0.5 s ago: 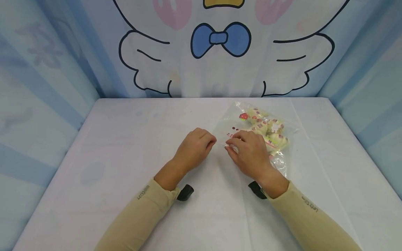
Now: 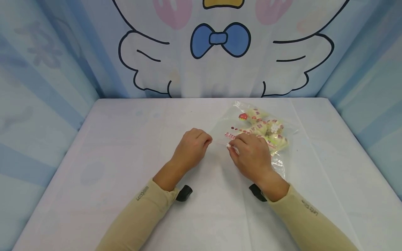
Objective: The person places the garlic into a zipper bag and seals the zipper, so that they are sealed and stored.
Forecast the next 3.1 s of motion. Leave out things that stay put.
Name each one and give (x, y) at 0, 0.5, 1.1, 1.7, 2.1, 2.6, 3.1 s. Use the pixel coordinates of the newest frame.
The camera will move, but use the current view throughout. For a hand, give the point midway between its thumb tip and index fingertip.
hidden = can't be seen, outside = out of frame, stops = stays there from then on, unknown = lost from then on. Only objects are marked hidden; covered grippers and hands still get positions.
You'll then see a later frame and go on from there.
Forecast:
clear zipper bag of garlic: (258, 130) (256, 129) (256, 130) (254, 129) (253, 129) (251, 129) (243, 126)
left hand: (211, 140) (208, 138) (208, 139) (205, 139) (204, 140) (201, 141) (197, 141)
right hand: (231, 144) (239, 147) (247, 151) (256, 154) (261, 157) (266, 159) (276, 162)

